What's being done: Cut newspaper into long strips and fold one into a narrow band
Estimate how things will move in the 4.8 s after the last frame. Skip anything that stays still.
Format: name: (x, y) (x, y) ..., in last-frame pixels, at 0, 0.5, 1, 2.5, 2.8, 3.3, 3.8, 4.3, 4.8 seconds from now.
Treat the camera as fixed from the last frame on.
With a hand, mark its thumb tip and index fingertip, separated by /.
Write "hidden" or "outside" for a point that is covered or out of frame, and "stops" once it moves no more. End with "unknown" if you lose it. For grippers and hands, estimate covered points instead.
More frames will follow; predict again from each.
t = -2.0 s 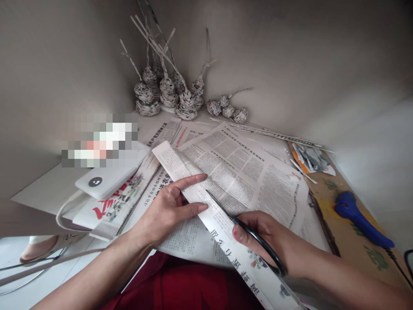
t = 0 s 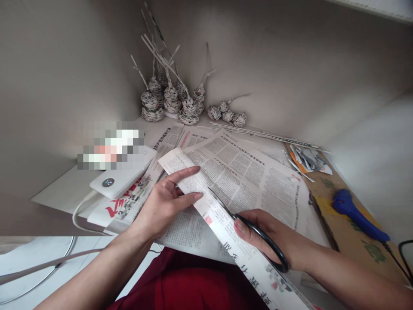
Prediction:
black-handled scissors: (241, 220) (240, 218) (240, 216) (230, 210) (231, 211) (226, 207) (227, 208) (220, 202) (221, 204)
left hand: (202, 195)/(197, 170) (204, 193)/(199, 169) (203, 192)/(198, 169) (206, 198)/(199, 168) (204, 195)/(197, 170) (198, 190)/(192, 166) (198, 191)/(193, 166) (198, 192)/(192, 165) (193, 186)/(190, 166)
right hand: (227, 228)/(242, 243) (227, 226)/(246, 242) (226, 228)/(244, 241) (214, 220)/(232, 233) (217, 225)/(233, 233) (212, 214)/(220, 233) (212, 220)/(222, 236) (207, 210)/(221, 226) (207, 219)/(225, 225)

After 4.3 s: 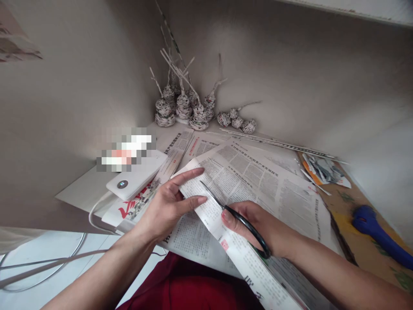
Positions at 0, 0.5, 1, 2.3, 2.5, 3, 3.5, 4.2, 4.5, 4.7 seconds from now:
black-handled scissors: (230, 211) (231, 213) (229, 209) (216, 199) (215, 199) (213, 200) (215, 198) (212, 199) (211, 195) (207, 194)
long folded newspaper strip: (230, 242) (231, 242) (230, 240) (223, 241) (222, 241) (223, 242) (226, 244) (223, 245) stops
left hand: (208, 200)/(202, 171) (203, 193)/(200, 173) (201, 193)/(198, 170) (199, 194)/(189, 161) (199, 191)/(177, 174) (199, 192)/(185, 193) (200, 194)/(193, 184) (197, 192)/(190, 184) (198, 196)/(191, 187) (197, 195)/(190, 187)
right hand: (217, 219)/(230, 237) (217, 228)/(234, 236) (212, 218)/(226, 233) (201, 206)/(218, 220) (201, 205)/(217, 220) (202, 204)/(218, 218) (202, 200)/(215, 219) (197, 205)/(210, 216) (194, 201)/(208, 214) (194, 202)/(210, 209)

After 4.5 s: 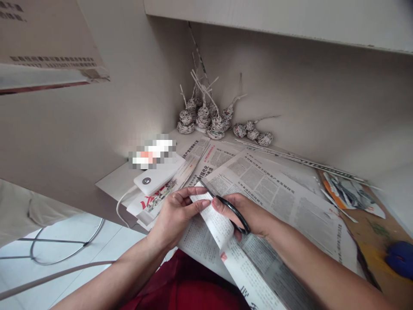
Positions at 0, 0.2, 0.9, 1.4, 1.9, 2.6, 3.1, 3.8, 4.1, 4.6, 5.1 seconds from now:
black-handled scissors: (223, 201) (219, 200) (326, 293) (301, 272) (321, 221) (317, 211) (298, 205) (302, 207) (311, 207) (296, 208) (292, 206)
long folded newspaper strip: (232, 251) (232, 253) (243, 242) (251, 235) (284, 211) (288, 191) (273, 194) (292, 208) (288, 200) (274, 192) (250, 179)
left hand: (211, 201)/(205, 192) (210, 200)/(204, 192) (203, 177)/(198, 175) (213, 147)/(220, 150) (233, 132)/(258, 149) (235, 135)/(236, 136) (260, 172)/(259, 158) (299, 203)/(299, 211) (280, 182)/(274, 198) (277, 181)/(272, 182) (250, 156)/(242, 156)
right hand: (207, 204)/(218, 219) (207, 205)/(220, 215) outside (279, 308)/(295, 287) (310, 226)/(290, 225) (300, 199)/(303, 208) (283, 195)/(285, 200) (286, 198)/(284, 199) (300, 199)/(294, 207) (285, 206)/(274, 209) (282, 200)/(273, 208)

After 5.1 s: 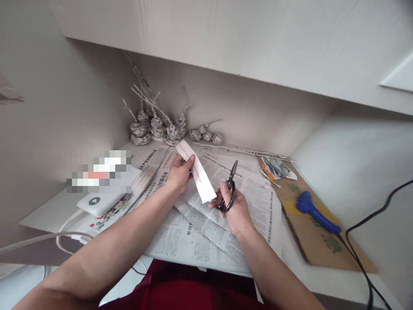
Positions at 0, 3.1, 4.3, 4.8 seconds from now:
black-handled scissors: (229, 186) (207, 224) (217, 227) (209, 226)
long folded newspaper strip: (198, 174) hidden (201, 187) (199, 188)
right hand: (220, 183)/(219, 192) (207, 215)/(195, 237) (211, 219)/(211, 244) (205, 219)/(199, 242)

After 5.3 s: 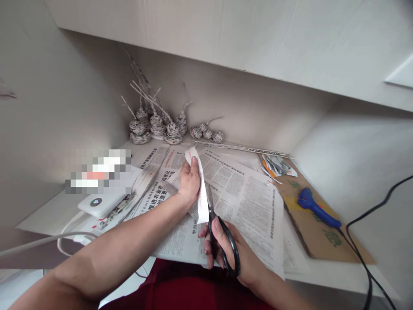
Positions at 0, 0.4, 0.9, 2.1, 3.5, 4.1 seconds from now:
black-handled scissors: (215, 222) (217, 220) (218, 218) (220, 211) (220, 210) (220, 208)
long folded newspaper strip: (201, 187) (205, 189) (206, 190) (209, 196) (209, 210) (209, 217)
left hand: (197, 155)/(200, 160) (202, 158)/(205, 165) (201, 157)/(205, 163) (208, 162)/(210, 166) (205, 160)/(207, 168) (209, 163)/(212, 169)
right hand: (212, 216)/(200, 236) (211, 212)/(202, 232) (215, 211)/(209, 235) (218, 203)/(211, 232) (218, 204)/(201, 220) (219, 201)/(207, 228)

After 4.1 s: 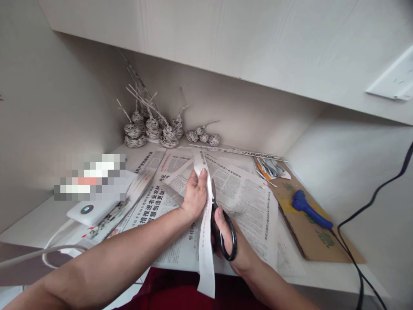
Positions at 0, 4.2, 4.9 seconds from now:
long folded newspaper strip: (206, 222) (203, 224) (199, 227)
left hand: (206, 168)/(209, 173) (207, 164)/(209, 176) (193, 155)/(199, 169)
right hand: (217, 206)/(204, 234) (210, 200)/(209, 222) (202, 213)/(209, 233)

